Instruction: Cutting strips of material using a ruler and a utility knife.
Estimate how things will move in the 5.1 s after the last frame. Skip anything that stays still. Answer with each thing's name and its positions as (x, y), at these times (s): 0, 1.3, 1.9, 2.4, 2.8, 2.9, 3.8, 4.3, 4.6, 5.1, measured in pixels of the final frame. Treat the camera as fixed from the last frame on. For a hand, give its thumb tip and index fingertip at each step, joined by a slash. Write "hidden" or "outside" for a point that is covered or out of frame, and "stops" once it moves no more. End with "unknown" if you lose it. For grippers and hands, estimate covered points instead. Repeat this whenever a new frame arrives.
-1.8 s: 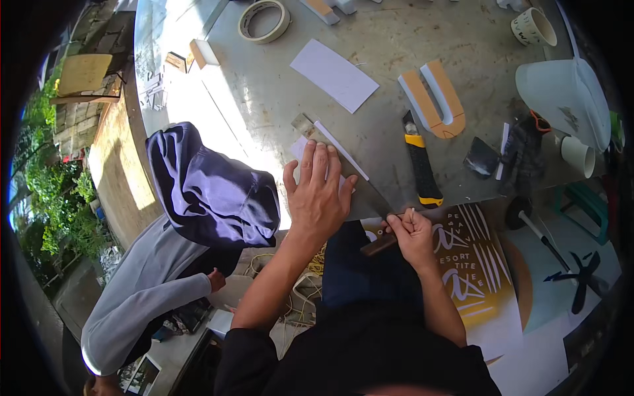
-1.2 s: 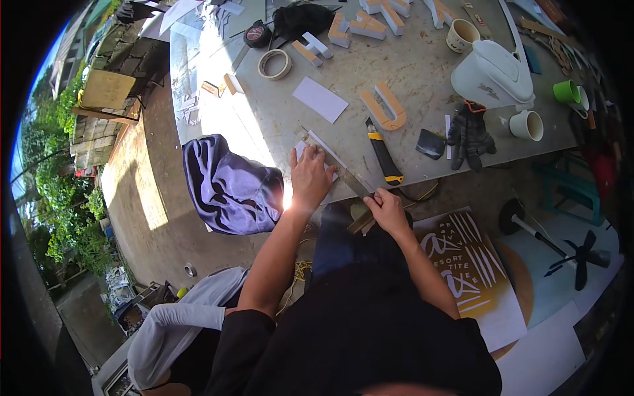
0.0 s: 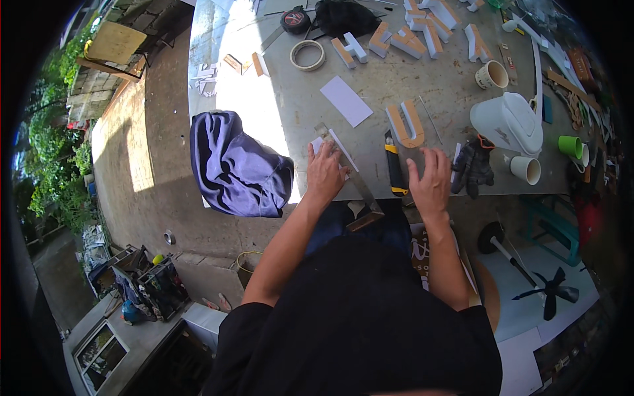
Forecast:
yellow and black utility knife: (394, 165) (369, 144) (352, 151) (344, 148) (348, 146) (348, 143) (352, 147) (347, 146) stops
right hand: (411, 161)/(424, 149) (371, 158)/(377, 146) (360, 170)/(358, 142) (355, 170)/(347, 141) (359, 161)/(350, 136) (358, 158)/(348, 133) (363, 162)/(353, 138) (359, 165)/(349, 137) (356, 161)/(347, 138) (354, 162)/(346, 138)

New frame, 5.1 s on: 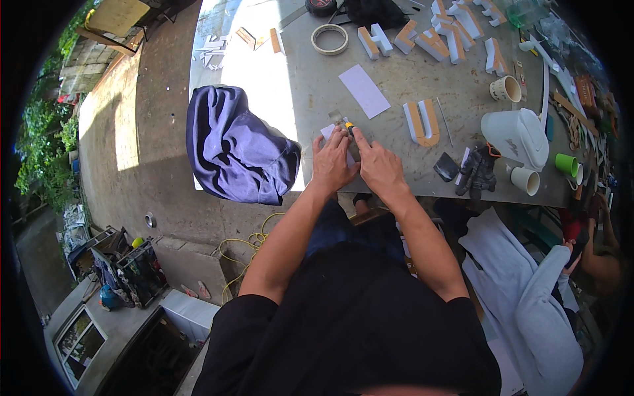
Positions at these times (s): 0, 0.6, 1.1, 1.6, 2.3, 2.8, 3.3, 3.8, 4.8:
yellow and black utility knife: (355, 137) (354, 139) (358, 146) (366, 158) (378, 184) (383, 168) (354, 132) (354, 134) (363, 152)
right hand: (363, 154)/(357, 129) (364, 159)/(356, 130) (368, 164)/(362, 138) (375, 176)/(369, 150) (386, 204)/(381, 176) (388, 190)/(386, 161) (364, 150)/(354, 123) (364, 155)/(356, 127) (372, 173)/(364, 145)

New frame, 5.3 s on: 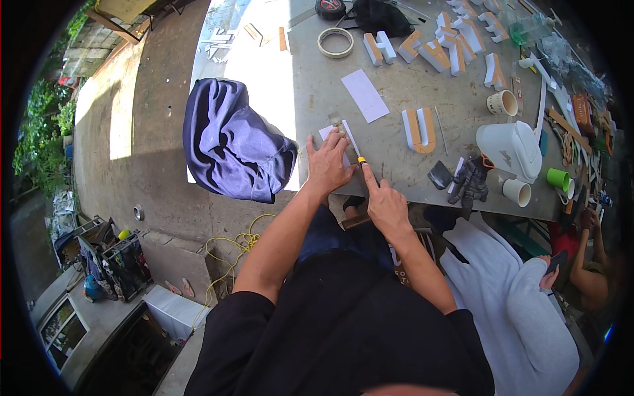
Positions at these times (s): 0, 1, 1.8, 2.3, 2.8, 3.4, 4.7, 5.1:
yellow and black utility knife: (367, 171) (375, 189) (369, 142) (353, 134) (353, 141) (357, 150) (377, 195) (375, 149)
right hand: (375, 193)/(367, 163) (383, 212)/(375, 181) (376, 166)/(372, 135) (359, 153)/(354, 127) (361, 162)/(355, 133) (365, 171)/(359, 142) (385, 217)/(378, 186) (379, 173)/(378, 144)

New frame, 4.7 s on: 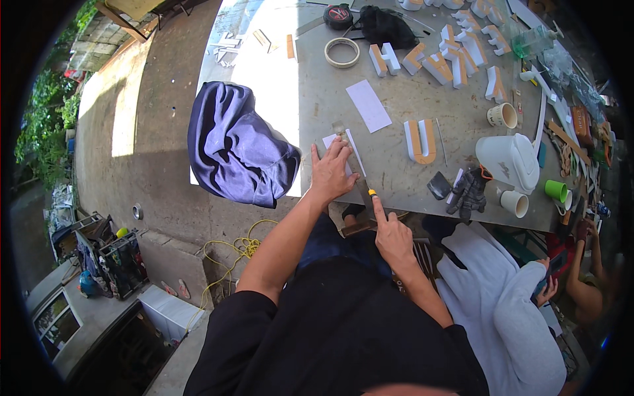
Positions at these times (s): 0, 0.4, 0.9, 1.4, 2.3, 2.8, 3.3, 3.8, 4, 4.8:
yellow and black utility knife: (376, 203) (376, 158) (353, 141) (356, 152) (374, 196) (383, 157) (351, 138) (354, 148) (357, 156) (396, 163)
right hand: (384, 225)/(378, 195) (380, 182)/(379, 153) (359, 159)/(355, 133) (362, 173)/(359, 145) (378, 218)/(376, 187) (388, 180)/(388, 151) (358, 153)/(354, 129) (362, 168)/(356, 140) (363, 176)/(360, 149) (395, 183)/(403, 159)

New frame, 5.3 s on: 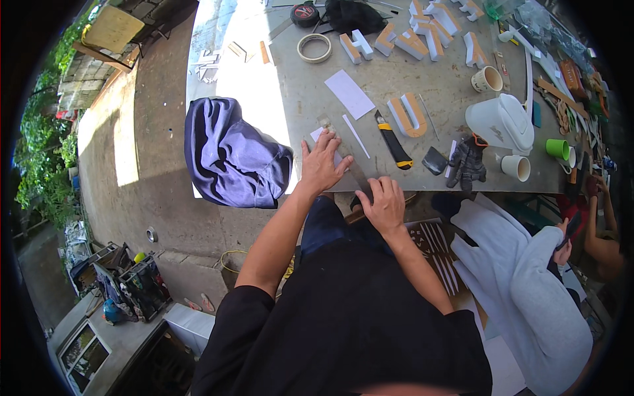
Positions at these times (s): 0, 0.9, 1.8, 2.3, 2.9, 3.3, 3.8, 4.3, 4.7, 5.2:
metal try square ruler: (355, 170) (381, 146) (443, 164) (443, 150) (385, 156) (360, 169) (378, 162) (339, 159) (336, 155) (391, 172)
small white rectangular sheet: (329, 147) (333, 149) (336, 179) (365, 243) (327, 147) (323, 141) (327, 143) (327, 142) (319, 141) (333, 141)
left hand: (350, 160)/(337, 139) (315, 156)/(312, 146) (332, 161)/(339, 150) (351, 240)/(359, 194) (324, 143)/(329, 131) (324, 148)/(320, 132) (327, 155)/(326, 140) (336, 154)/(327, 133) (332, 156)/(314, 133) (336, 155)/(331, 127)
right hand: (362, 194)/(370, 178) (399, 196)/(401, 190) (447, 222)/(447, 215) (452, 203)/(448, 197) (406, 204)/(407, 202) (375, 201)/(379, 197) (389, 204)/(389, 206) (352, 191)/(358, 191) (357, 188)/(364, 188) (401, 212)/(400, 214)

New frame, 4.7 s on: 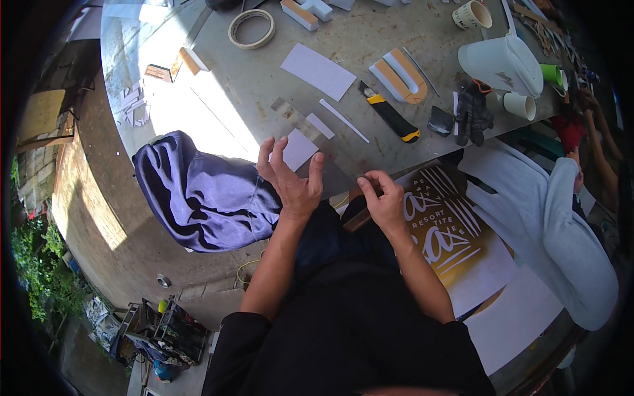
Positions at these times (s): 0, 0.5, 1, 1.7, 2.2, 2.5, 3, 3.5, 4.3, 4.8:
metal try square ruler: (325, 148) (393, 146) (343, 155) (332, 156) stops
small white rectangular sheet: (302, 143) (316, 134) (313, 149) stops
left hand: (324, 155)/(292, 135) (325, 148)/(308, 118) (320, 153)/(296, 137) (329, 151)/(313, 137) (333, 154)/(317, 132) (335, 154)/(318, 134) (332, 152)/(316, 133) (329, 150)/(314, 132) (339, 156)/(316, 131) (341, 156)/(316, 132)
right hand: (363, 179)/(370, 176) (419, 189)/(417, 190) (378, 192)/(382, 193) (371, 192)/(376, 197) (372, 195)/(377, 201) (374, 196)/(381, 202) stops

